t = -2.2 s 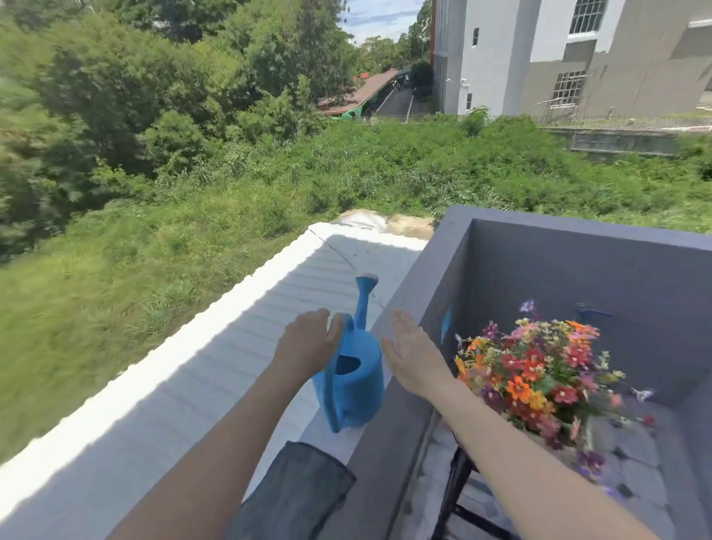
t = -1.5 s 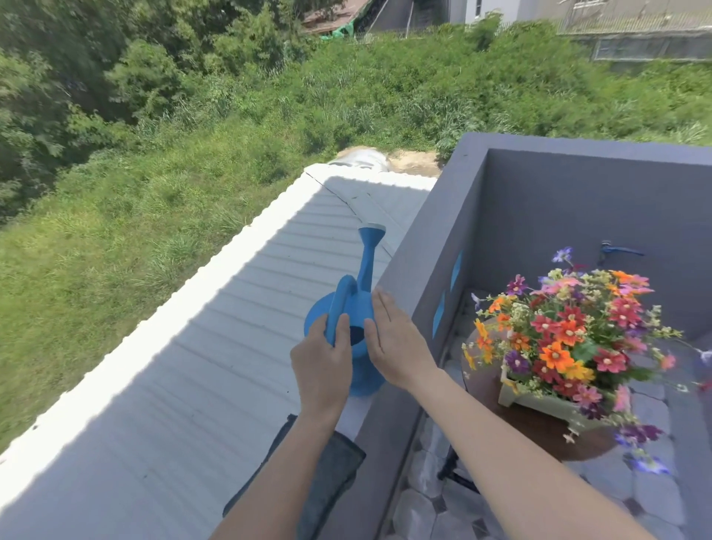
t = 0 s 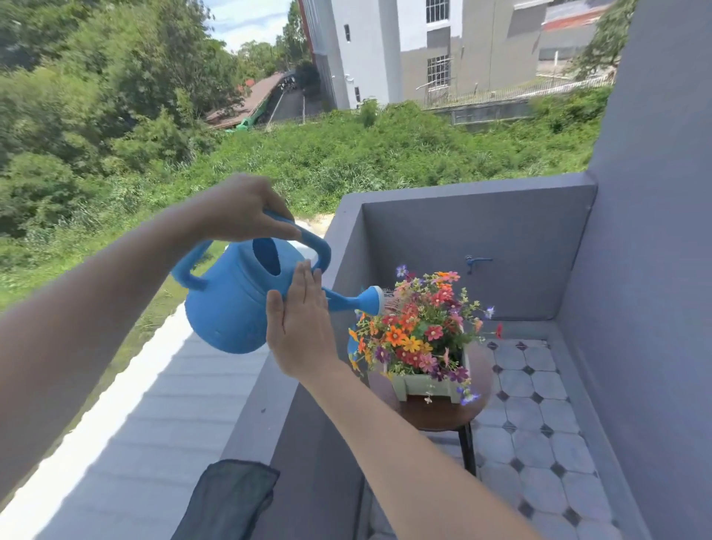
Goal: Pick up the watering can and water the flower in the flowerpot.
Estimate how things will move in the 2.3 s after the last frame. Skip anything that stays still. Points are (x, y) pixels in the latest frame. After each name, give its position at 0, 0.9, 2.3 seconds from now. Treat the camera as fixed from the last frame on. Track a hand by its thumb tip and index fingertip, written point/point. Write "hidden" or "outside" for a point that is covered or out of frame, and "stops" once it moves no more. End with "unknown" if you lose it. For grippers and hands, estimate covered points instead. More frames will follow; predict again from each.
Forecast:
blue watering can: (250, 292) (241, 285) (277, 291)
left hand: (303, 229)/(295, 228) (305, 229)/(299, 227) (361, 222)/(347, 224)
right hand: (274, 292)/(301, 264) (264, 290)/(294, 259) (314, 282)/(332, 252)

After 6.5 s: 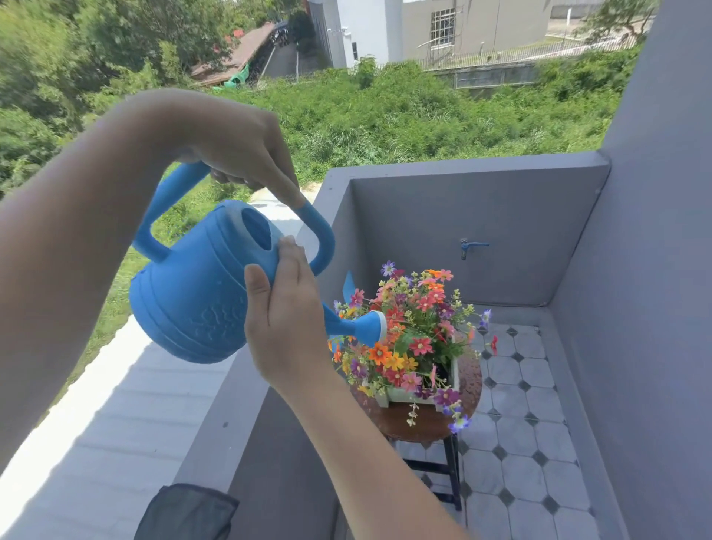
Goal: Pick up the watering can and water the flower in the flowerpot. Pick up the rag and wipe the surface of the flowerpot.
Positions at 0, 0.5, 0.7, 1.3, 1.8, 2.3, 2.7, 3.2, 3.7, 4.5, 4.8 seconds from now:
blue watering can: (214, 281) (196, 291) (202, 309) (245, 342) (237, 371) (250, 378) (247, 361) stops
dark gray rag: (187, 517) (187, 517) (187, 517) (187, 517) (187, 517) (187, 517) (187, 517) outside (221, 530) (379, 394) (388, 379)
pale green flowerpot with colorful flowers: (412, 347) (412, 347) (412, 347) (412, 347) (412, 347) (412, 347) (412, 347) (412, 347) (412, 347) (412, 347) (412, 328)
right hand: (253, 264)/(279, 233) (246, 267)/(263, 239) (242, 285)/(265, 252) (255, 313)/(267, 279) (242, 345)/(255, 318) (259, 353)/(270, 327) (289, 398)/(300, 392) (245, 495)/(269, 489) (319, 428)/(327, 418) (472, 350)/(476, 350) (455, 351)/(462, 336)

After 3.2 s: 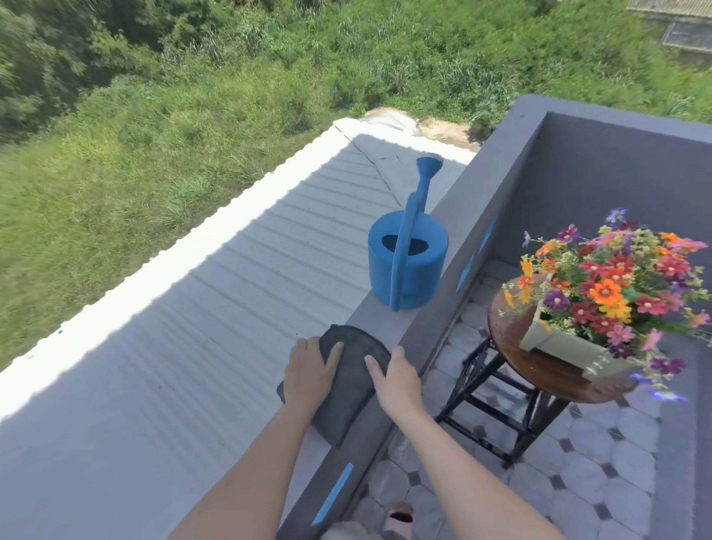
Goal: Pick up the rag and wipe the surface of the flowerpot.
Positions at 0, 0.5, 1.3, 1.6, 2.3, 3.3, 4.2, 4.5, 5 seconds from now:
dark gray rag: (345, 379) (441, 352) (562, 320) (579, 309) (630, 239) (661, 253) (606, 295) (618, 247) (624, 237)
pale green flowerpot with colorful flowers: (601, 310) (601, 310) (601, 310) (609, 275) (650, 253) (664, 242) (648, 239) stops
left hand: (337, 342)/(321, 350) (422, 337)/(419, 337) (509, 297)/(480, 291) (520, 289)/(507, 276) (558, 240)/(558, 255) (616, 288)/(628, 276) (570, 330)/(596, 310) (588, 278)/(589, 247) (598, 255)/(587, 250)
right hand: (372, 352)/(387, 358) (464, 328)/(470, 324) (636, 330)/(629, 334) (610, 324)/(619, 314) (627, 287)/(606, 285) (645, 286)/(609, 296) (647, 290)/(633, 297) (641, 293)/(613, 300) (642, 299)/(626, 305)

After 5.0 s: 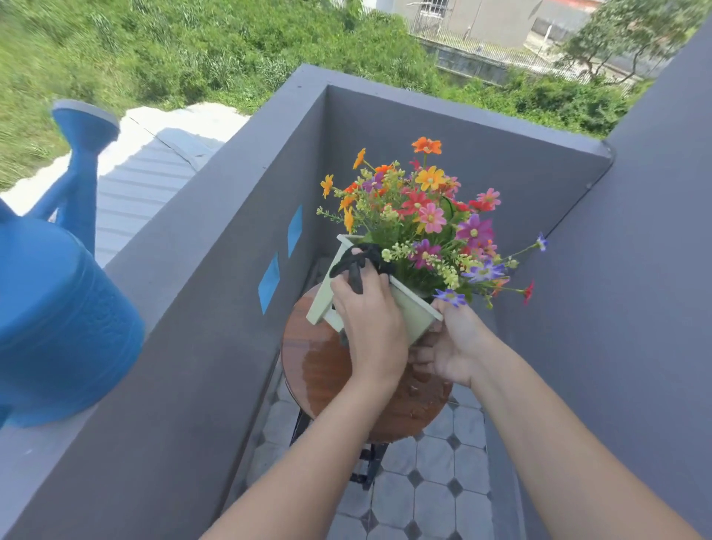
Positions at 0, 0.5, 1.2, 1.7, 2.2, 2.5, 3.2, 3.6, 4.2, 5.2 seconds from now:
dark gray rag: (359, 269) (322, 311) (344, 315) (381, 325) (400, 331) (377, 279) (382, 262) (354, 296) (371, 298) (326, 307)
pale green flowerpot with colorful flowers: (406, 265) (410, 268) (403, 269) (429, 269) (438, 270) (439, 265) (439, 267) (436, 277) (437, 272) (417, 293)
left hand: (374, 271)/(368, 263) (328, 244)/(333, 268) (345, 257)/(341, 276) (381, 270)/(373, 284) (405, 274)/(392, 298) (389, 269)/(386, 302) (401, 264)/(398, 278) (360, 281)/(365, 285) (366, 279)/(383, 297) (363, 244)/(366, 275)
right hand: (429, 312)/(413, 329) (439, 314)/(433, 346) (456, 314)/(430, 315) (418, 276)/(449, 336) (420, 298)/(431, 302) (440, 299)/(438, 299) (448, 304)/(433, 310) (447, 313)/(444, 319) (434, 309)/(423, 315) (448, 333)/(426, 328)

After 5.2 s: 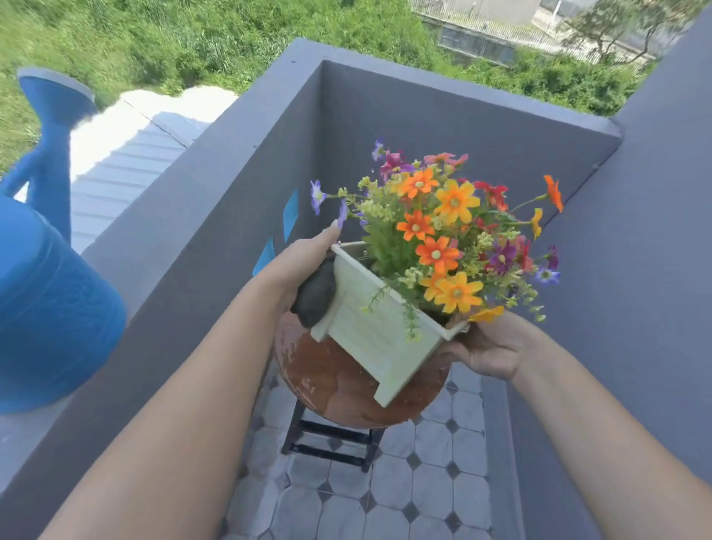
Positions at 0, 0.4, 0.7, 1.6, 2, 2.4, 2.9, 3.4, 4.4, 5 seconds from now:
dark gray rag: (316, 294) (320, 304) (348, 310) (382, 259) (405, 268) (359, 296) (369, 293) (356, 318) (346, 320) (327, 307)
pale green flowerpot with colorful flowers: (412, 278) (412, 282) (413, 262) (445, 267) (450, 267) (447, 274) (450, 271) (433, 269) (437, 277) (423, 295)
left hand: (353, 228)/(357, 260) (348, 276)/(341, 275) (371, 272)/(352, 265) (391, 252)/(400, 236) (411, 253)/(413, 256) (353, 263)/(366, 268) (350, 272)/(365, 283) (367, 314)/(371, 317) (346, 299)/(347, 303) (341, 256)/(349, 274)
right hand: (443, 320)/(420, 315) (475, 300)/(458, 292) (438, 334)/(463, 338) (434, 310)/(440, 310) (444, 308)/(448, 307) (449, 317)/(460, 318) (441, 317)/(445, 317) (433, 319)/(440, 318) (434, 325)/(443, 324) (454, 343)/(457, 334)

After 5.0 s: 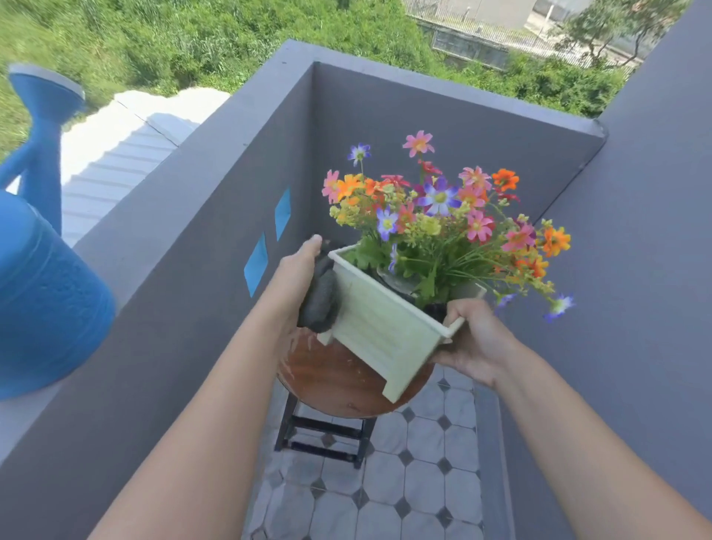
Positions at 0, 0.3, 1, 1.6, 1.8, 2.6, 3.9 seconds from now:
dark gray rag: (320, 294) (325, 311) (382, 314) (411, 272) (469, 249) (509, 99) (340, 298)
pale green flowerpot with colorful flowers: (414, 281) (416, 285) (430, 265) (469, 247) (497, 218) (702, 110) (507, 166)
left hand: (334, 243)/(342, 262) (359, 263)/(353, 279) (382, 277)/(378, 300) (452, 265)/(433, 282) (525, 274)/(496, 240) (555, 7)/outside (343, 279)/(342, 275)
right hand: (445, 327)/(447, 319) (457, 339)/(438, 320) (421, 285)/(465, 316) (471, 303)/(476, 299) (498, 285)/(491, 275) (670, 216)/(664, 211) (496, 235)/(506, 235)

